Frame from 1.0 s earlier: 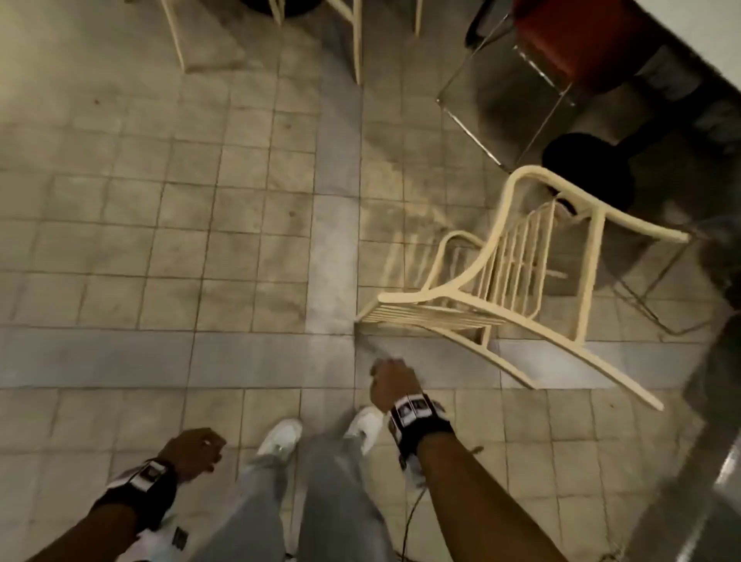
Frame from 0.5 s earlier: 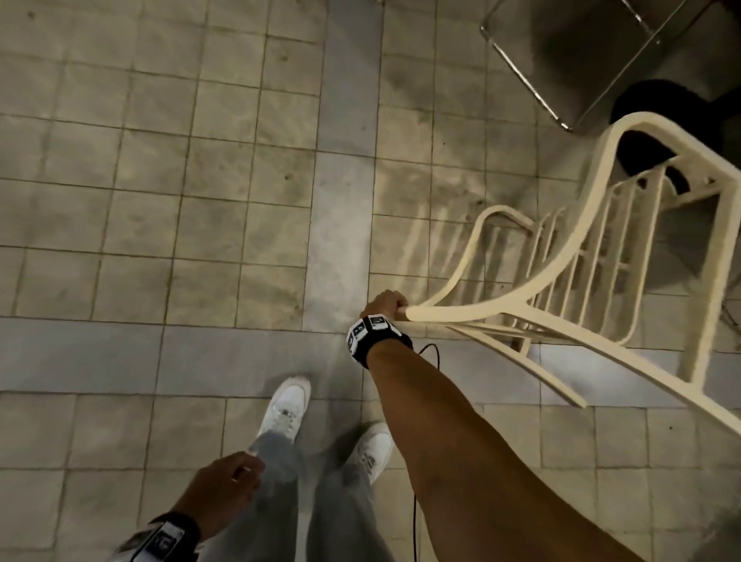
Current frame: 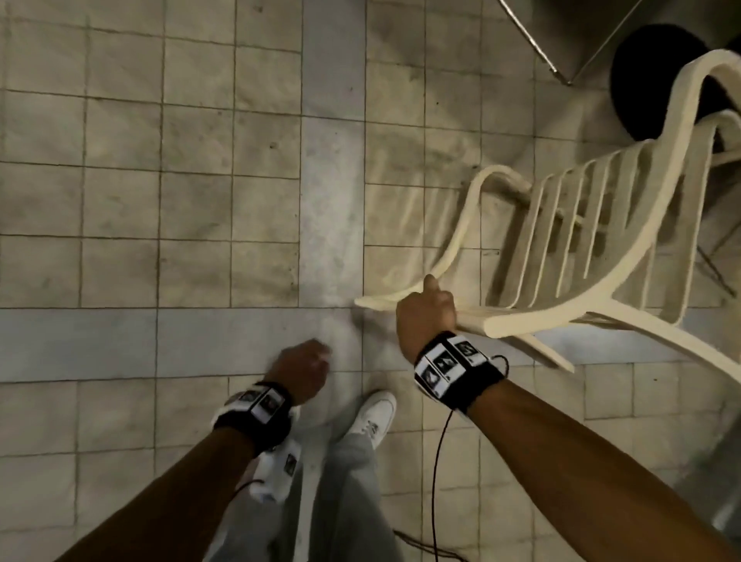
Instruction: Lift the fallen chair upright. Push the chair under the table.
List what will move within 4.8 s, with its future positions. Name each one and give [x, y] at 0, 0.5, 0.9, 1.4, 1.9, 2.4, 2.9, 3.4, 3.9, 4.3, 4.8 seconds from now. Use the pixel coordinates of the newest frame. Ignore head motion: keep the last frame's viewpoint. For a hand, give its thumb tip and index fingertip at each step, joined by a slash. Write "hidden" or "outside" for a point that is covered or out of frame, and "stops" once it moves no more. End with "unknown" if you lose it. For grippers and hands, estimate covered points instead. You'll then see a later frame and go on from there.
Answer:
cream slatted armchair: [588, 247] [639, 278] outside outside outside outside outside outside outside outside outside
left hand: [327, 361]/[329, 352] [395, 319]/[390, 313] [442, 364]/[430, 344] [651, 558]/[582, 465] outside outside/[730, 524] [187, 547]/[194, 504] [143, 498]/[150, 511] [381, 374]/[386, 383] [330, 304]/[336, 327] outside
right hand: [413, 319]/[419, 318] [473, 358]/[468, 376] [666, 496]/[665, 479] outside outside outside outside/[736, 535] outside outside outside outside

